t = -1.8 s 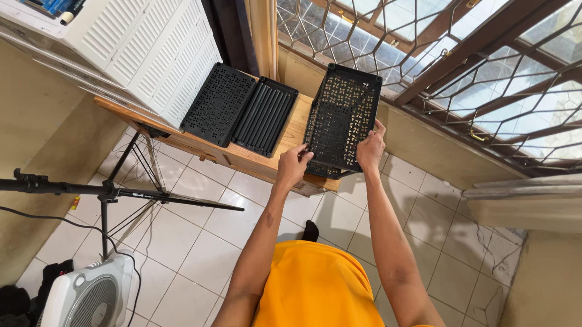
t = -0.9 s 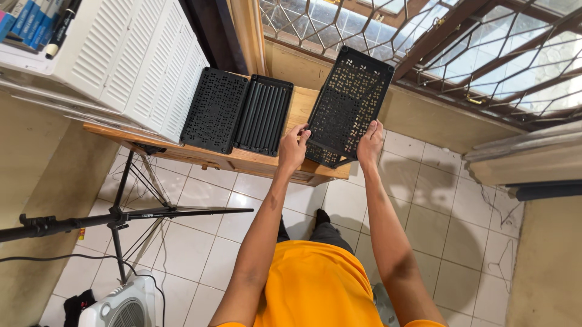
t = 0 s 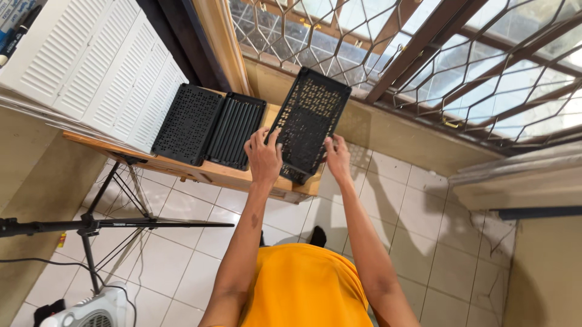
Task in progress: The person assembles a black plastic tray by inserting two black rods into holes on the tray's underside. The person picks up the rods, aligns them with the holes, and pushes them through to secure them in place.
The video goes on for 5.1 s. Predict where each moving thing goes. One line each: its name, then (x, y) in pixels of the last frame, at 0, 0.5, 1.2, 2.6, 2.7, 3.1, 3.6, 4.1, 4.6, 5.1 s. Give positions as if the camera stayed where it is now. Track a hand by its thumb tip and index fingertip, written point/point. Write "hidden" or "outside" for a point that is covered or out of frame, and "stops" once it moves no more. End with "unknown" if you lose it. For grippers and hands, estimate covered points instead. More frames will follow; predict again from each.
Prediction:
black perforated plastic tray: (308, 121) (314, 118) (312, 118) (325, 133) stops
left hand: (280, 146)/(278, 132) (306, 148)/(303, 134) (301, 122)/(293, 105) (317, 69)/(314, 81) (315, 71)/(313, 84) (316, 71)/(315, 80) stops
right hand: (327, 139)/(330, 134) (329, 137)/(336, 134) (344, 96)/(350, 77) (326, 79)/(314, 75) (323, 79)/(314, 75) (323, 76)/(314, 75) (326, 74)/(313, 75) (328, 76)/(316, 77) (328, 71)/(315, 74) (325, 77)/(314, 78)

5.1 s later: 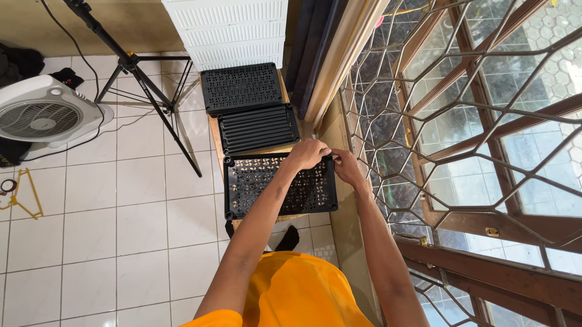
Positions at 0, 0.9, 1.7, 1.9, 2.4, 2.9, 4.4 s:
black perforated plastic tray: (280, 184) (281, 186) (282, 184) (281, 184) (283, 181) (285, 188) (275, 169)
left hand: (329, 150)/(327, 153) (329, 152)/(329, 150) (329, 149)/(328, 149) (328, 149)/(327, 149) (306, 151)/(296, 154) (244, 154)/(245, 149) (234, 152)/(239, 143)
right hand: (335, 160)/(329, 150) (334, 160)/(330, 152) (337, 160)/(330, 149) (339, 161)/(331, 151) (339, 159)/(332, 148) (289, 151)/(290, 142) (221, 153)/(227, 140)

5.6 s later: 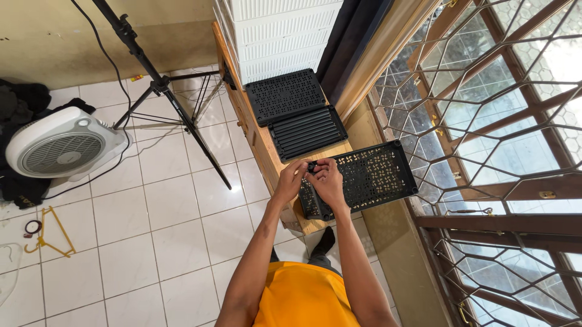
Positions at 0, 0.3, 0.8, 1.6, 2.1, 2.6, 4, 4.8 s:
black perforated plastic tray: (361, 179) (363, 175) (358, 186) stops
left hand: (305, 165)/(310, 162) (319, 161)/(318, 155) (350, 156)/(342, 158) (390, 151)/(392, 148) (390, 150)/(386, 151) (394, 149)/(387, 151) (385, 152)/(375, 152) (382, 151)/(376, 152)
right hand: (306, 174)/(319, 162) (320, 171)/(332, 156) (390, 146)/(399, 133) (398, 149)/(396, 151) (400, 150)/(396, 152) (402, 149)/(398, 150) (396, 124)/(400, 119) (387, 130)/(388, 133)

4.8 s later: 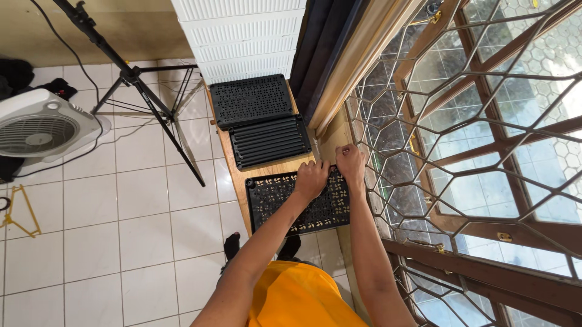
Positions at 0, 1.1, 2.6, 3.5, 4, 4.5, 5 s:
black perforated plastic tray: (300, 202) (302, 196) (299, 186) (298, 182) (296, 179) (294, 178) (291, 178)
left hand: (329, 169)/(323, 168) (334, 164)/(326, 164) (351, 152)/(348, 151) (345, 163)/(345, 139) (345, 184)/(355, 183) (348, 193)/(346, 193) (345, 196)/(341, 192)
right hand: (339, 146)/(342, 150) (351, 165)/(355, 163) (348, 187)/(352, 189) (348, 186)/(352, 188) (348, 191)/(355, 190) (345, 201)/(346, 197) (344, 200)/(345, 198)

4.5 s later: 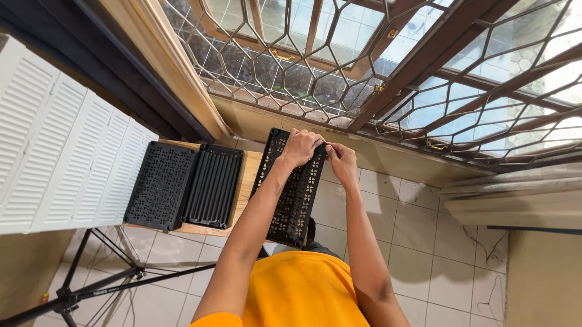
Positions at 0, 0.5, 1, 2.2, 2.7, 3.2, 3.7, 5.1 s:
left hand: (321, 141)/(321, 143) (323, 144)/(317, 145) (322, 143)/(320, 144) (309, 146)/(304, 130) (307, 147)/(302, 126) (310, 143)/(304, 128) stops
right hand: (328, 146)/(325, 144) (326, 147)/(325, 145) (325, 148)/(324, 145) (325, 124)/(322, 119) (309, 128)/(309, 122) (319, 100)/(316, 95) (322, 96)/(319, 91) (307, 111)/(308, 114)

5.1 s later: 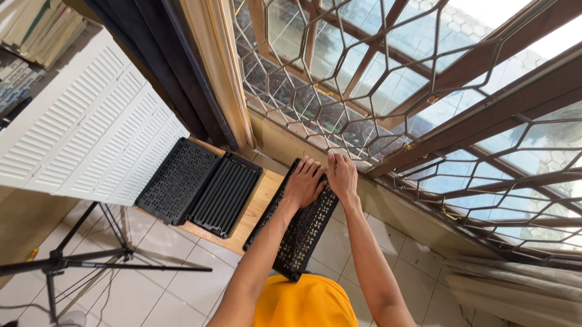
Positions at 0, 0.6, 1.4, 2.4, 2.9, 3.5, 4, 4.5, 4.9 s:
left hand: (325, 182)/(323, 168) (318, 172)/(321, 166) (321, 134)/(322, 116) (311, 130)/(301, 120) (304, 145)/(302, 145) (293, 170)/(288, 179) (292, 171)/(286, 182) (287, 190)/(276, 187) (276, 208)/(265, 195)
right hand: (331, 154)/(332, 158) (327, 164)/(329, 175) (326, 165)/(328, 176) (325, 164)/(328, 177) (322, 165)/(329, 179) (331, 177)/(340, 167) (328, 199)/(350, 186) (326, 198)/(346, 184) (330, 204)/(348, 195)

